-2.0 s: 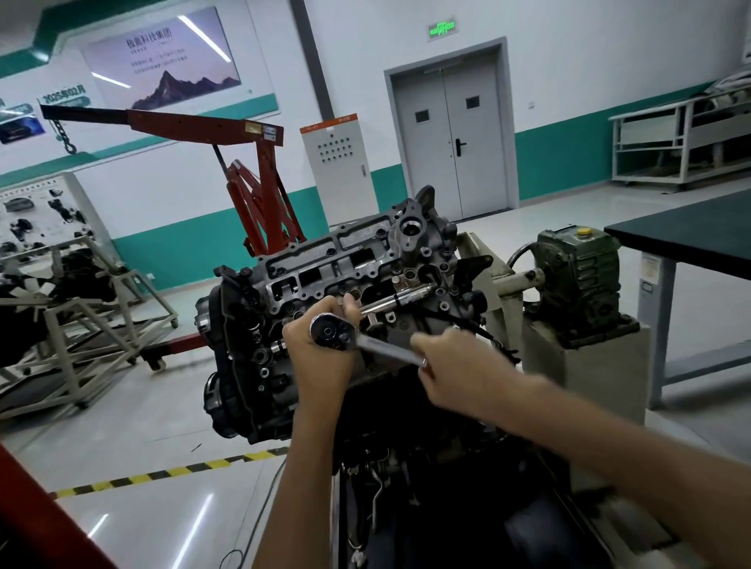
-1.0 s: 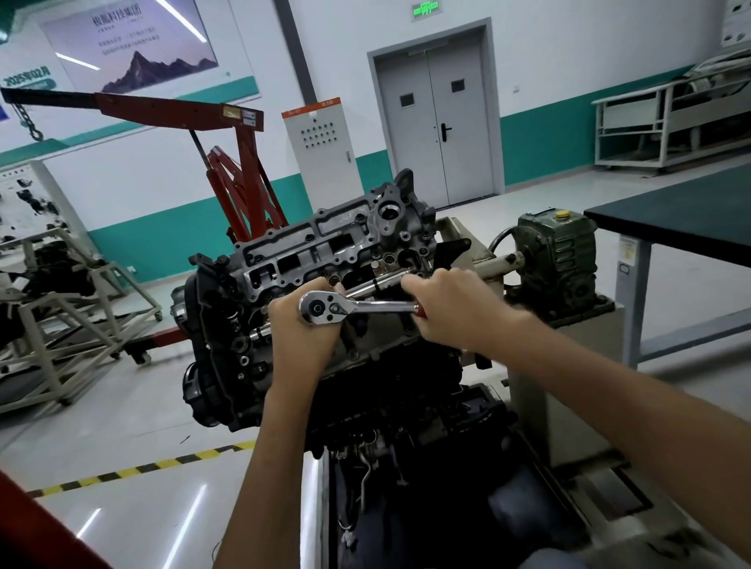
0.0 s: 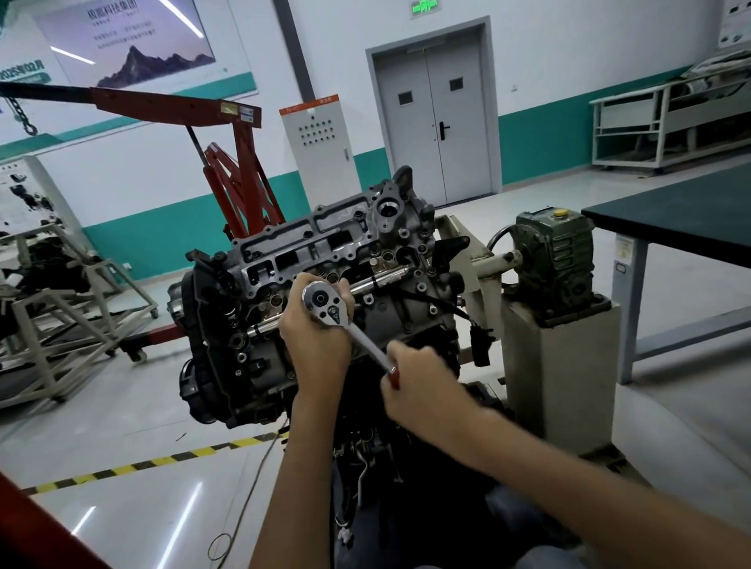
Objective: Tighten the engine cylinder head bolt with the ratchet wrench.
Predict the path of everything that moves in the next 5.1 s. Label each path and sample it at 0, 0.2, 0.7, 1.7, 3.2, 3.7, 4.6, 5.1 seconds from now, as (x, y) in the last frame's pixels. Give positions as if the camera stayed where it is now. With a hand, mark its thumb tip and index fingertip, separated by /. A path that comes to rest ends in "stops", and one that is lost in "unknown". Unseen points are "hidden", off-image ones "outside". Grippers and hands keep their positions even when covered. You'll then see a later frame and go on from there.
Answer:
chrome ratchet wrench with red handle: (365, 341) (356, 349) (365, 336) (368, 315) (378, 302) (355, 342) (357, 301) (354, 346)
left hand: (344, 275)/(334, 302) (335, 272)/(325, 309) (336, 275)/(326, 298) (328, 274)/(320, 311) (339, 272)/(321, 312) (333, 263)/(320, 304) (320, 278)/(302, 319) (331, 262)/(328, 305)
right hand: (380, 376)/(389, 379) (379, 376)/(387, 375) (385, 360)/(391, 355) (402, 324)/(402, 320) (412, 303)/(415, 299) (375, 373)/(382, 370) (400, 299)/(398, 295) (372, 381)/(379, 379)

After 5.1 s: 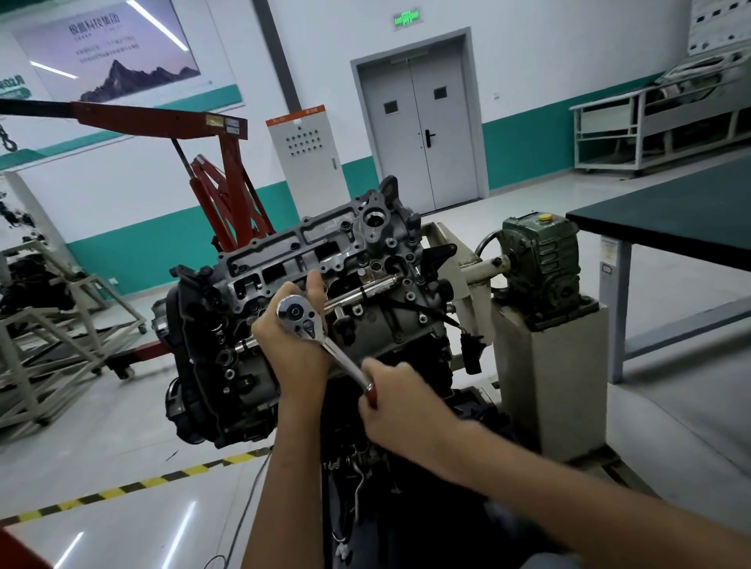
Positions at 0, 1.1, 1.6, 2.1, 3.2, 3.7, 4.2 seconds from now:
chrome ratchet wrench with red handle: (343, 359) (353, 328) (366, 303) (344, 356) (360, 327) (365, 311) (348, 361)
left hand: (316, 275)/(315, 319) (315, 294)/(303, 325) (322, 286)/(303, 325) (316, 287)/(308, 322) (322, 293)/(308, 324) (321, 287)/(304, 327) (326, 281)/(311, 322)
right hand: (362, 395)/(369, 392) (387, 338)/(388, 334) (406, 295)/(403, 291) (372, 379)/(379, 376) (396, 335)/(398, 329) (402, 305)/(401, 297) (368, 390)/(375, 387)

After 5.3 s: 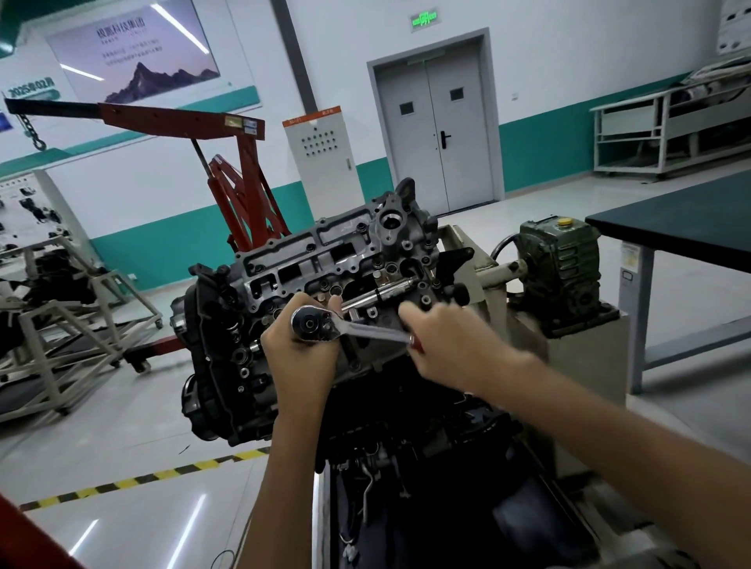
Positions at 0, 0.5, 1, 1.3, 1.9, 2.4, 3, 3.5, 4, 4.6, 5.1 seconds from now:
chrome ratchet wrench with red handle: (373, 332) (374, 315) (367, 366) (384, 315) (385, 312) (361, 362) (365, 359) (367, 347) (374, 308) (367, 340) (361, 364)
left hand: (337, 298)/(325, 331) (333, 294)/(325, 333) (350, 282)/(340, 322) (340, 290)/(322, 330) (344, 288)/(323, 329) (335, 286)/(327, 323) (348, 285)/(334, 320) (342, 297)/(330, 323) (333, 293)/(313, 331) (335, 289)/(318, 328) (350, 284)/(339, 321)
right hand: (409, 345)/(410, 337) (419, 308)/(417, 301) (385, 398)/(394, 396) (424, 310)/(421, 302) (421, 311)/(422, 303) (385, 388)/(390, 381) (385, 392)/(394, 393) (395, 371)/(400, 363) (415, 302)/(413, 294) (406, 345)/(407, 338) (372, 409)/(380, 412)

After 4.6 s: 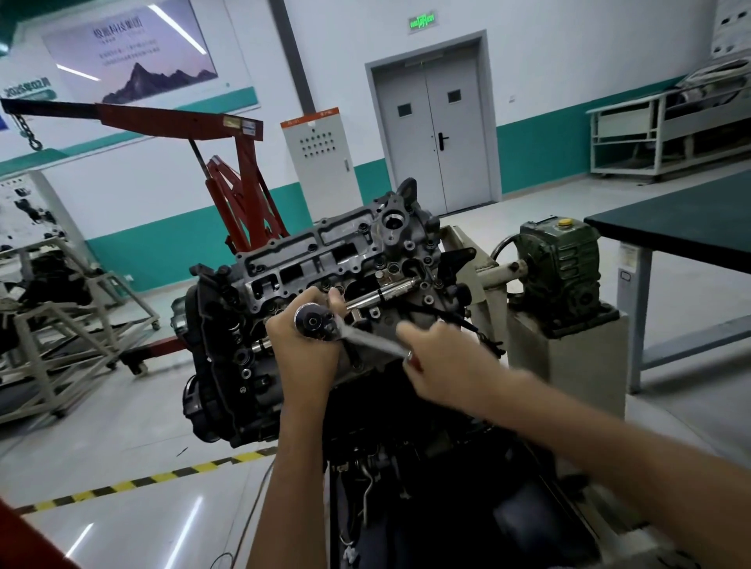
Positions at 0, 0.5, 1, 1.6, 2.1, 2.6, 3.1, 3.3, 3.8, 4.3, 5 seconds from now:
chrome ratchet wrench with red handle: (371, 340) (366, 364) (377, 330) (380, 310) (372, 327) (348, 373) (365, 352) (350, 370) (364, 354) (373, 304) (372, 325)
left hand: (339, 289)/(322, 328) (354, 284)/(343, 321) (347, 291)/(330, 324) (340, 291)/(322, 326) (336, 290)/(324, 329) (330, 284)/(321, 326) (329, 291)/(323, 322) (337, 284)/(331, 326) (334, 291)/(322, 326) (338, 294)/(315, 337) (331, 277)/(339, 281)
right hand: (410, 345)/(411, 338) (375, 410)/(385, 412) (413, 344)/(415, 338) (417, 314)/(417, 307) (415, 331)/(414, 324) (362, 411)/(370, 405) (390, 374)/(398, 366) (361, 416)/(368, 412) (385, 388)/(392, 384) (411, 297)/(407, 288) (367, 368)/(399, 392)

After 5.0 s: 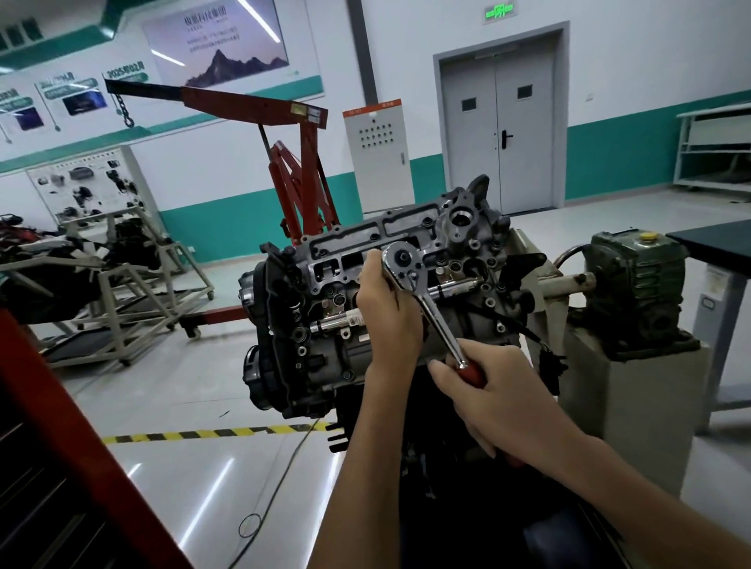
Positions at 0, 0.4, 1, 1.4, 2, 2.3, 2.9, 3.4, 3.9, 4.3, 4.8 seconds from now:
chrome ratchet wrench with red handle: (438, 320) (507, 312) (565, 336) (570, 323) (589, 272) (559, 281) (504, 290) (462, 319) (456, 325) (478, 282) (440, 332)
left hand: (399, 268)/(407, 273) (435, 251)/(445, 259) (411, 312)/(400, 303) (366, 291)/(367, 295) (474, 220)/(482, 221) (475, 238)/(482, 225) (460, 260)/(472, 239) (453, 261)/(438, 286) (448, 257)/(433, 283) (441, 256)/(428, 285) (445, 254)/(439, 282)
right hand: (431, 363)/(462, 391) (496, 351)/(529, 397) (550, 384)/(588, 426) (559, 372)/(577, 408) (557, 308)/(599, 363) (546, 313)/(581, 357) (506, 319)/(536, 353) (471, 356)/(492, 366) (459, 368)/(477, 373) (518, 298)/(531, 295) (444, 380)/(457, 376)

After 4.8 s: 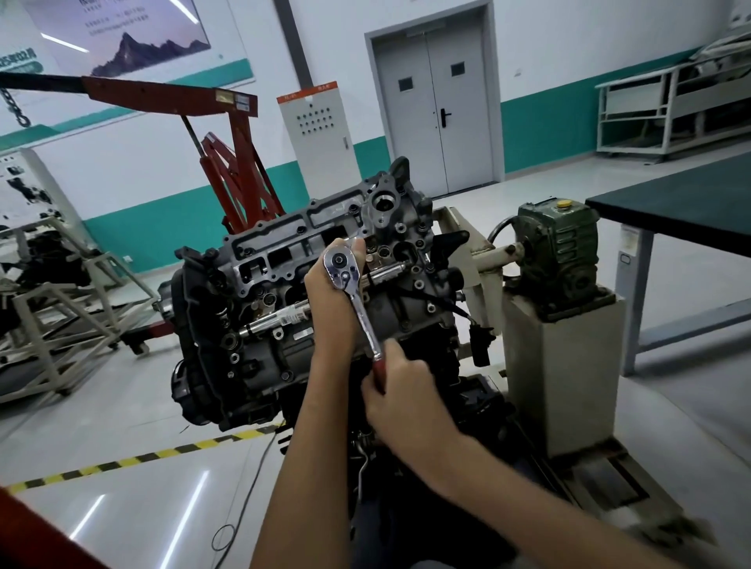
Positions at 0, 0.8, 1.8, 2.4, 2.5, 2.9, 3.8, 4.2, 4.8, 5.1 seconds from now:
chrome ratchet wrench with red handle: (364, 321) (398, 295) (400, 295) (401, 267) (399, 294) (401, 280) (399, 275) (379, 313) (373, 313) (408, 261)
left hand: (363, 241)/(355, 271) (365, 260)/(359, 270) (370, 272)/(364, 268) (361, 269)/(351, 276) (365, 270)/(357, 274) (360, 267)/(355, 274) (363, 270)/(355, 273) (362, 252)/(351, 271) (367, 241)/(358, 263) (369, 247)/(360, 272)
right hand: (374, 368)/(385, 363) (430, 317)/(434, 310) (420, 331)/(426, 320) (441, 283)/(446, 277) (427, 323)/(432, 313) (438, 301)/(440, 294) (437, 300)/(440, 292) (403, 353)/(405, 342) (381, 372)/(385, 360) (452, 263)/(451, 259)

